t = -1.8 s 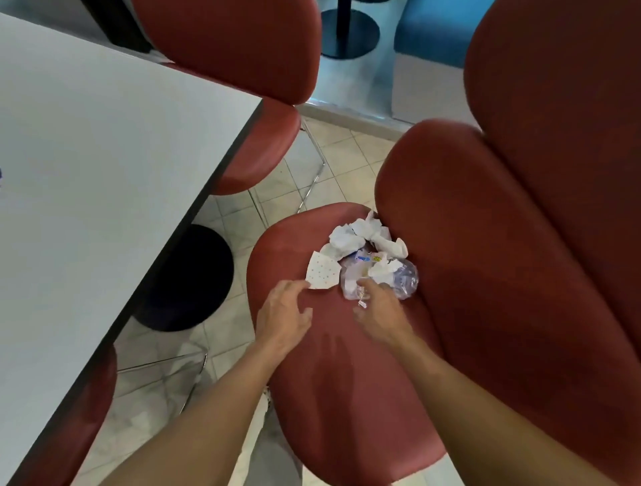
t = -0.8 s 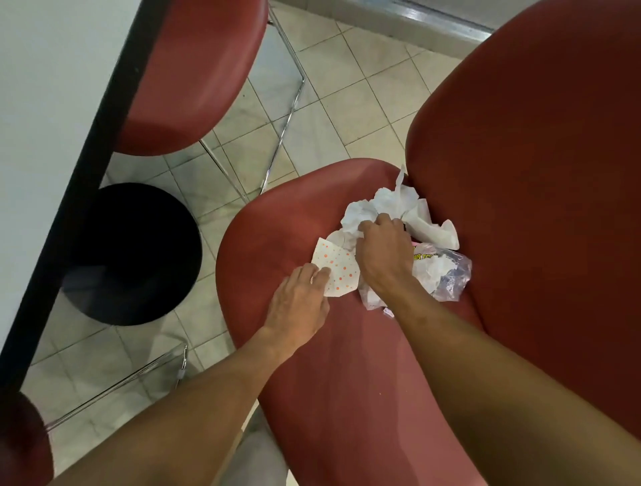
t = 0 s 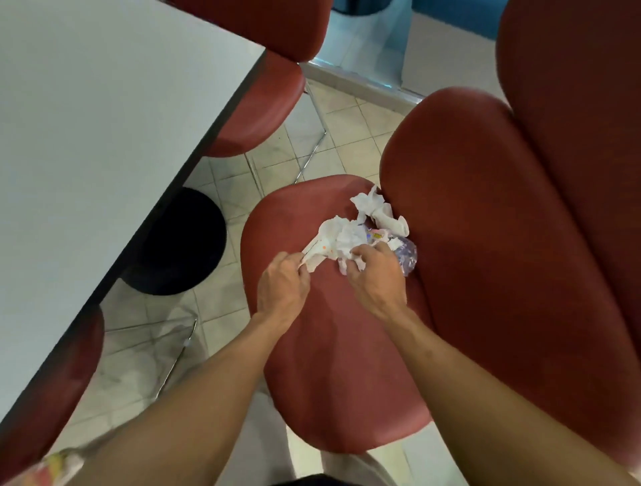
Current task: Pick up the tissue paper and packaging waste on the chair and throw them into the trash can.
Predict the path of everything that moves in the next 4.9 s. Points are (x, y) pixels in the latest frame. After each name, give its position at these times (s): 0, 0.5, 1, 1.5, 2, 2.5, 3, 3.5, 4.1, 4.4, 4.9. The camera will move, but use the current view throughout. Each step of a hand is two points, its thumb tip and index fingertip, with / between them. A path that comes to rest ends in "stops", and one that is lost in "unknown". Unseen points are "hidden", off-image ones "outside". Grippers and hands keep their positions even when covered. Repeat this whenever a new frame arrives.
dotted paper wrapper: (319, 248) (254, 340) (95, 449) outside outside outside stops
crumpled white tissue: (350, 238) (291, 338) (110, 466) outside outside outside hidden hidden hidden hidden hidden
left hand: (302, 264)/(304, 264) (226, 369)/(231, 353) outside outside outside outside (135, 465)/(139, 422) (301, 309)/(297, 286) (366, 224)/(369, 210) (365, 211)/(375, 206) (355, 211)/(360, 206)
right hand: (351, 258)/(352, 250) (295, 356)/(297, 342) outside/(124, 466) outside outside outside (185, 460)/(204, 424) (362, 315)/(367, 291) (401, 230)/(402, 214) (392, 227)/(391, 215) (406, 230)/(403, 225)

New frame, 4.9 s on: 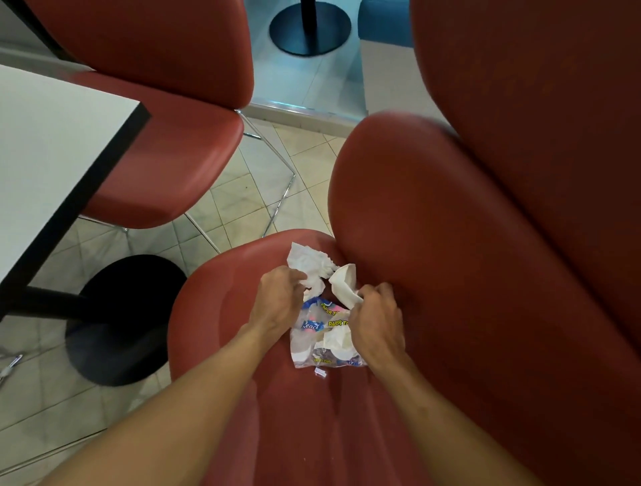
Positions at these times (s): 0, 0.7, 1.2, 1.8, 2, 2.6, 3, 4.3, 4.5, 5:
ragged white tissue: (309, 265) (162, 405) outside outside outside outside outside hidden hidden hidden
folded white paper wrapper: (345, 285) (252, 361) outside outside outside outside stops
long white tissue strip: (295, 293) (295, 293) (295, 293) (295, 293) (295, 293) (295, 293) (295, 293) (295, 293) (295, 293) (313, 289)
small plastic cup with white tissue: (340, 343) (340, 343) (340, 343) (340, 343) (340, 343) (340, 343) (340, 343) (340, 343) (340, 343) (338, 324)
left hand: (293, 285)/(302, 275) (170, 440)/(175, 415) outside outside outside outside outside (276, 354)/(281, 334) (290, 324)/(297, 312) (302, 304)/(307, 296)
right hand: (362, 303)/(359, 295) (259, 440)/(261, 407) outside outside outside outside outside (331, 360)/(348, 319) (327, 351)/(337, 310) (330, 346)/(342, 312)

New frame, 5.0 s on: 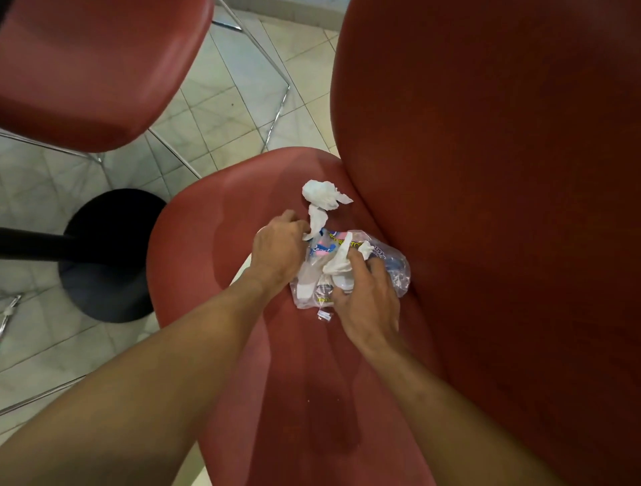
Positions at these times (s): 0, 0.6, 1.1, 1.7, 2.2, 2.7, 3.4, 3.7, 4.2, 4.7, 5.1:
long white tissue strip: (314, 222) (266, 285) outside outside outside outside outside outside hidden hidden hidden
small plastic cup with white tissue: (345, 263) (336, 318) outside outside outside outside outside outside outside hidden hidden
left hand: (300, 240)/(306, 231) (265, 297)/(261, 276) outside/(41, 485) outside outside outside outside outside outside outside outside
right hand: (335, 288)/(349, 250) (321, 344)/(347, 293) outside/(165, 454) outside outside outside outside outside outside outside outside/(216, 476)

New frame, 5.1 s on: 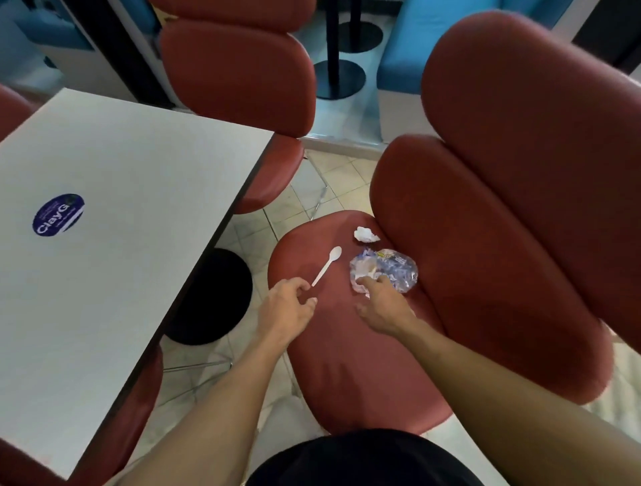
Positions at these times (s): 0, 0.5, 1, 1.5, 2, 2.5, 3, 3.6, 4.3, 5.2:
white plastic spoon: (327, 266) (327, 266) (327, 266) (324, 280) (321, 262) (314, 277) (253, 343) outside outside hidden
small white tissue wad: (366, 234) (366, 234) (360, 234) (360, 243) (360, 235) (347, 238) (263, 297) (146, 475) outside hidden
left hand: (316, 296)/(310, 288) (332, 255)/(334, 247) (339, 251)/(344, 234) (331, 257)/(340, 252) (328, 238)/(331, 236) (315, 246)/(319, 244) (237, 312)/(237, 312) outside outside (186, 450)/(186, 440)
right hand: (357, 305)/(358, 282) (360, 253)/(365, 238) (359, 232)/(362, 217) (362, 239)/(358, 234) (361, 230)/(359, 222) (345, 237)/(344, 227) (253, 306)/(254, 294) outside outside (234, 419)/(240, 393)

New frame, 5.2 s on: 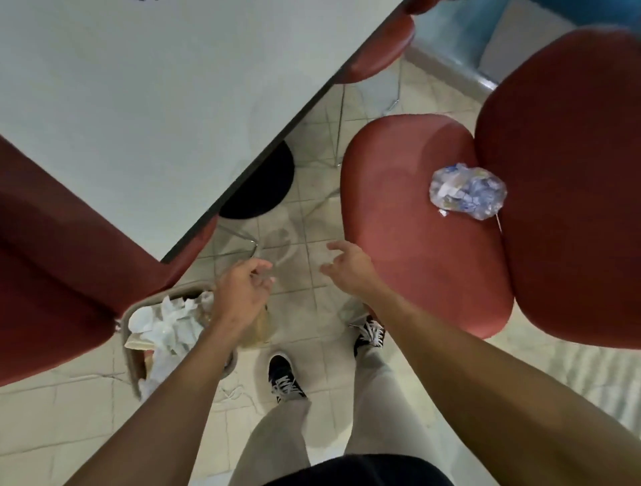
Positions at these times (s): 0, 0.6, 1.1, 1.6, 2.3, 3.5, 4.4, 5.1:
clear printed plastic bag: (468, 191) (468, 191) (463, 187) (443, 168) (419, 181) (282, 270) (142, 340) (186, 339)
tiny white wrapper scrap: (443, 212) (443, 212) (443, 212) (443, 213) (438, 216) (326, 262) (204, 336) hidden
left hand: (270, 279)/(272, 270) (441, 208)/(443, 195) (470, 198)/(460, 170) (443, 172)/(448, 161) (423, 189)/(422, 176) (278, 289)/(264, 256) (120, 368)/(119, 351) (156, 349)/(161, 350)
right hand: (324, 265)/(327, 246) (479, 230)/(483, 220) (480, 193)/(488, 186) (454, 212)/(450, 205) (442, 214)/(447, 217) (330, 262)/(330, 261) (211, 336)/(200, 339) (199, 347)/(194, 348)

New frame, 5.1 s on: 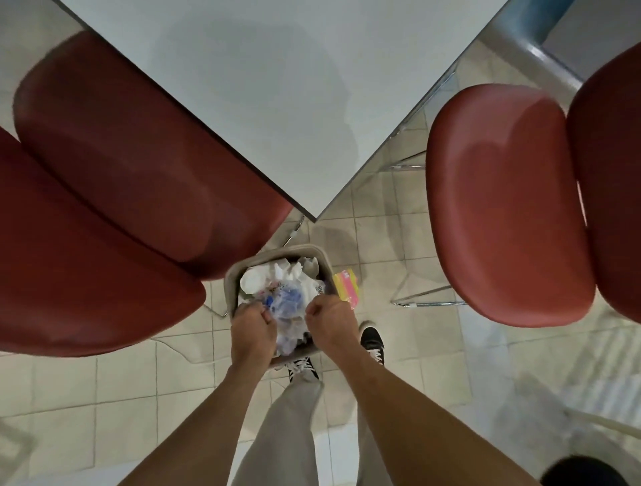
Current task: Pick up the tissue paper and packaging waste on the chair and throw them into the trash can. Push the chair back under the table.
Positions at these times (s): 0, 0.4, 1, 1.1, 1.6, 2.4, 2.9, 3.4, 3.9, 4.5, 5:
clear printed plastic bag: (283, 305) (292, 301) (325, 308) stops
red padded chair: (578, 205) (578, 205) (578, 205) (578, 205) (578, 205) (578, 205) (578, 205) (578, 205) (591, 160) (588, 163) (552, 170)
left hand: (263, 313)/(265, 314) (275, 322)/(269, 314) (368, 256)/(353, 259) (400, 248)/(383, 244) (624, 228)/(603, 207) outside outside outside outside outside outside
right hand: (312, 314)/(305, 313) (331, 309)/(322, 302) (399, 273)/(392, 257) (438, 259)/(430, 241) outside outside outside outside outside outside outside

